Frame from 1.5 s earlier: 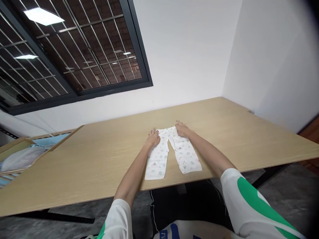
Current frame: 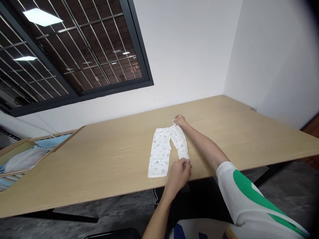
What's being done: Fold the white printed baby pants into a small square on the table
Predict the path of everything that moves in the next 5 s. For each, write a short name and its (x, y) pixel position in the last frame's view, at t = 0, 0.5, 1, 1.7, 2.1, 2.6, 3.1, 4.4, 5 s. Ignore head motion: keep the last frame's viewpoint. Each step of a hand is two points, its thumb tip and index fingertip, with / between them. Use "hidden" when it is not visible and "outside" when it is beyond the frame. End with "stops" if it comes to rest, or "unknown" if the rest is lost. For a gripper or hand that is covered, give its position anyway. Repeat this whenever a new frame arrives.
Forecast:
white printed baby pants: (168, 147) (161, 153) (158, 154) (159, 152) (159, 152) (159, 152) (159, 152) (163, 155) (165, 151)
left hand: (189, 159)/(190, 170) (152, 171)/(151, 183) (148, 177)/(148, 180) (169, 186)/(168, 173) (169, 186)/(168, 173) (168, 186)/(168, 173) (167, 186)/(167, 173) (161, 186)/(161, 178) (171, 174)/(167, 163)
right hand: (175, 122)/(175, 119) (160, 127)/(160, 123) unknown

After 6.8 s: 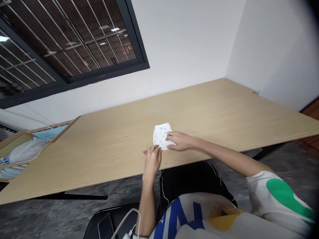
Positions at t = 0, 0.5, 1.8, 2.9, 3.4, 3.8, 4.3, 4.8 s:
white printed baby pants: (163, 137) (166, 143) (168, 143) (169, 144) (164, 137) (169, 140) stops
left hand: (160, 150)/(162, 149) (161, 157)/(163, 156) (168, 146)/(164, 138) (170, 154)/(161, 140) (160, 144)/(156, 140) (167, 148)/(160, 143) (179, 154)/(174, 151) (169, 150)/(165, 144)
right hand: (167, 147)/(165, 141) (176, 152)/(172, 153) (169, 147)/(165, 138) (178, 149)/(169, 137) (171, 132)/(168, 125) (169, 125)/(167, 120) (164, 149)/(158, 142) (169, 134)/(167, 126)

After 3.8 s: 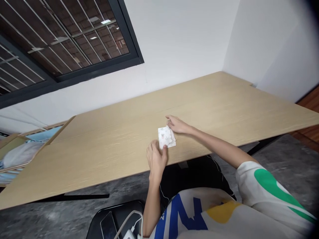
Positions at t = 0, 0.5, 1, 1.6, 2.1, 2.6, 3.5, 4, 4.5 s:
white printed baby pants: (166, 137) (166, 136) (166, 136) (177, 140) (272, 174) (276, 164) (234, 157) (191, 149) (176, 137)
left hand: (165, 145)/(158, 140) (177, 151)/(173, 147) (167, 147)/(163, 141) (172, 147)/(172, 146) (257, 198)/(254, 178) (292, 187)/(286, 163) (202, 120)/(202, 112) (150, 123)/(152, 122) (147, 120)/(151, 116)
right hand: (166, 122)/(164, 117) (162, 146)/(156, 139) (167, 131)/(165, 122) (180, 135)/(178, 133) (276, 154)/(275, 150) (277, 152)/(277, 145) (288, 143)/(285, 133) (232, 122)/(224, 124) (188, 110)/(185, 111)

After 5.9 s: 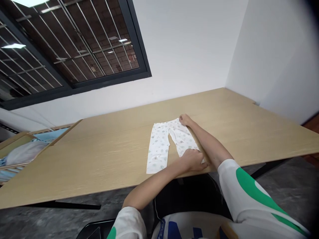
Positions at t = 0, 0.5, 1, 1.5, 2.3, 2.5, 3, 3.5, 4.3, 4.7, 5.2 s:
white printed baby pants: (171, 142) (168, 142) (160, 148) (158, 148) (157, 149) (157, 149) (157, 149) (157, 149) (164, 167) (163, 153) (164, 151)
left hand: (210, 164)/(201, 163) (191, 156)/(189, 164) (154, 167)/(153, 177) (145, 172)/(146, 179) (167, 181)/(164, 169) (167, 181)/(165, 169) (167, 182)/(165, 169) (157, 183)/(163, 173) (153, 193)/(154, 184) (164, 181)/(160, 170) (177, 176)/(169, 165)
right hand: (181, 120)/(179, 120) (176, 118)/(177, 115) (158, 119)/(158, 117) (150, 125)/(149, 124) (153, 167)/(146, 160) (154, 152)/(149, 146) (154, 131)/(153, 126) (158, 149)/(156, 147) (177, 189)/(170, 188) (165, 139)/(165, 139) (158, 156)/(154, 146)

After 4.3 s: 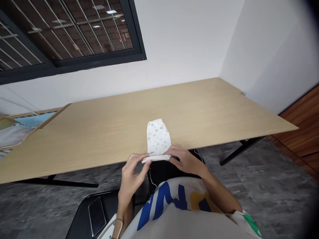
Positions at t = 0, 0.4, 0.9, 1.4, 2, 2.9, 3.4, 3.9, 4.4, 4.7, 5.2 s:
white printed baby pants: (158, 141) (157, 133) (158, 134) (158, 134) (158, 134) (166, 141) (164, 137) (163, 139) (163, 137) (164, 137) (161, 133)
left hand: (148, 161)/(148, 155) (157, 154)/(154, 146) (168, 153)/(162, 144) (168, 153)/(163, 144) (168, 153)/(163, 143) (160, 155)/(160, 151) (155, 145)/(151, 138) (164, 140)/(161, 131) (160, 142)/(152, 134) (164, 146)/(159, 136) (155, 138)/(155, 135)
right hand: (168, 158)/(162, 158) (159, 121)/(159, 121) (152, 136)/(148, 127) (149, 141)/(145, 135) (151, 132)/(148, 125) (176, 146)/(171, 143) (170, 131)/(171, 128) (164, 138)/(160, 131) (168, 136)/(169, 126) (169, 144)/(166, 131) (169, 131)/(165, 124)

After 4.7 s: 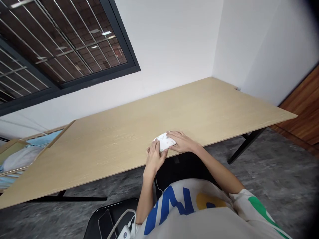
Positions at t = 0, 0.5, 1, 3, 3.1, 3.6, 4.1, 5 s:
white printed baby pants: (164, 141) (161, 138) (162, 139) (247, 158) (247, 157) (241, 151) (247, 153) (224, 141)
left hand: (165, 150)/(160, 141) (155, 144)/(155, 140) (164, 149)/(160, 143) (254, 184)/(250, 158) (252, 176)/(252, 157) (236, 153)/(241, 148) (213, 137)/(215, 135) (183, 131)/(186, 126)
right hand: (170, 148)/(165, 135) (168, 135)/(164, 129) (159, 126)/(161, 117) (247, 140)/(252, 140) (247, 139)/(253, 136) (240, 154)/(248, 130) (266, 140)/(274, 134) (244, 129)/(261, 122)

